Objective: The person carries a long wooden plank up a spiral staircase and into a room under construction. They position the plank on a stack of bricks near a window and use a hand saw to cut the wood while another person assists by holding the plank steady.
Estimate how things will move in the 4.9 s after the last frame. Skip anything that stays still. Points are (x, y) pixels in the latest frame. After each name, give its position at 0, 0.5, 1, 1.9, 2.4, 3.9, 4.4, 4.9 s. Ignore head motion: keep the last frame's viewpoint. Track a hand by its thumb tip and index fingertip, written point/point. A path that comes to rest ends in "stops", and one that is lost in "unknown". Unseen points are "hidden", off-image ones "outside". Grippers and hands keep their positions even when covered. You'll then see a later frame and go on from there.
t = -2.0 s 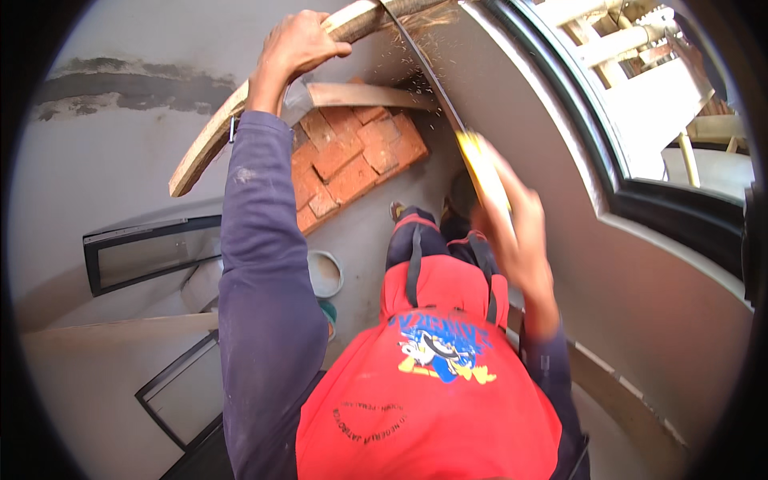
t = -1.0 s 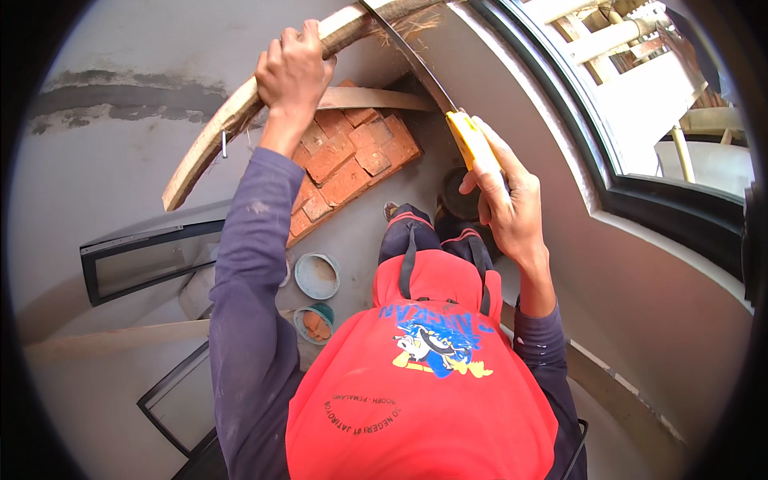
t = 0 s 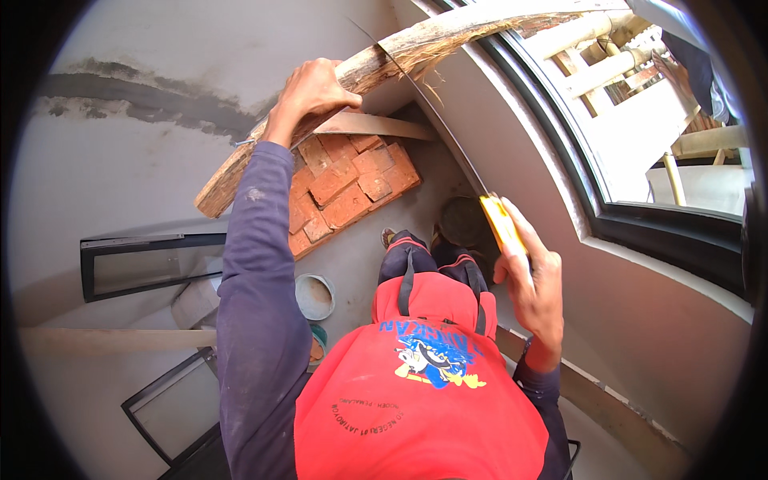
long wooden plank: (384, 58) (377, 61) (381, 63) (389, 61) (424, 38) (387, 61) (378, 64) (382, 56)
hand saw with yellow handle: (462, 156) (459, 168) (458, 151) (456, 139) (496, 159) (442, 127) (440, 124) (457, 156)
left hand: (354, 102)/(345, 81) (353, 102)/(342, 79) (363, 99)/(341, 75) (368, 98)/(345, 75) (363, 99)/(339, 66) (335, 122)/(306, 97) (333, 130)/(302, 100) (330, 120)/(300, 100)
right hand: (507, 245)/(504, 205) (495, 251)/(499, 210) (492, 223)/(493, 183) (500, 217)/(497, 182) (522, 267)/(526, 221) (475, 204)/(479, 163) (473, 194)/(475, 154) (485, 226)/(489, 188)

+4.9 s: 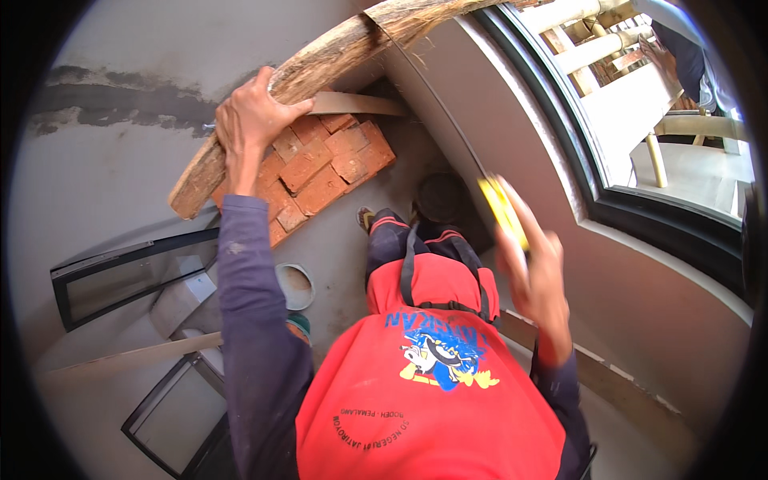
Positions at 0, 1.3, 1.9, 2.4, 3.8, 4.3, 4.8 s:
hand saw with yellow handle: (466, 144) (472, 134) (455, 124) (437, 100) (459, 125) (449, 104) (431, 80)
left hand: (311, 103)/(274, 83) (312, 98)/(276, 75) (308, 100)/(269, 81) (311, 90)/(277, 67) (313, 103)/(278, 83) (319, 108)/(284, 89) (311, 93)/(277, 71)
right hand: (498, 220)/(500, 178) (503, 193)/(499, 151) (498, 196)/(492, 161) (468, 168)/(467, 137) (494, 187)/(487, 156) (491, 160)/(484, 143) (484, 151)/(480, 126)

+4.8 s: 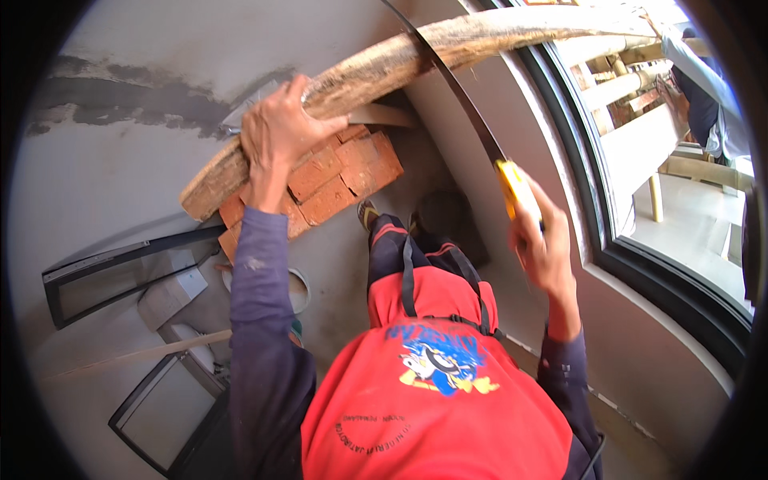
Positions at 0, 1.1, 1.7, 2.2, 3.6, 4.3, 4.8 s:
long wooden plank: (414, 53) (425, 57) (447, 69) (427, 49) (425, 45) (423, 43) (419, 40)
hand saw with yellow handle: (485, 134) (568, 222) (530, 211) (493, 175) (521, 180) (522, 188) (507, 150)
left hand: (347, 118)/(311, 87) (317, 106)/(320, 72) (334, 155)/(343, 115) (327, 138)/(319, 121) (332, 120)/(291, 90) (334, 115)/(290, 98) (330, 119)/(289, 100)
right hand: (528, 219)/(522, 187) (576, 330)/(567, 287) (538, 303)/(539, 262) (514, 260)/(511, 224) (554, 262)/(545, 219) (556, 262)/(547, 221) (529, 228)/(519, 188)

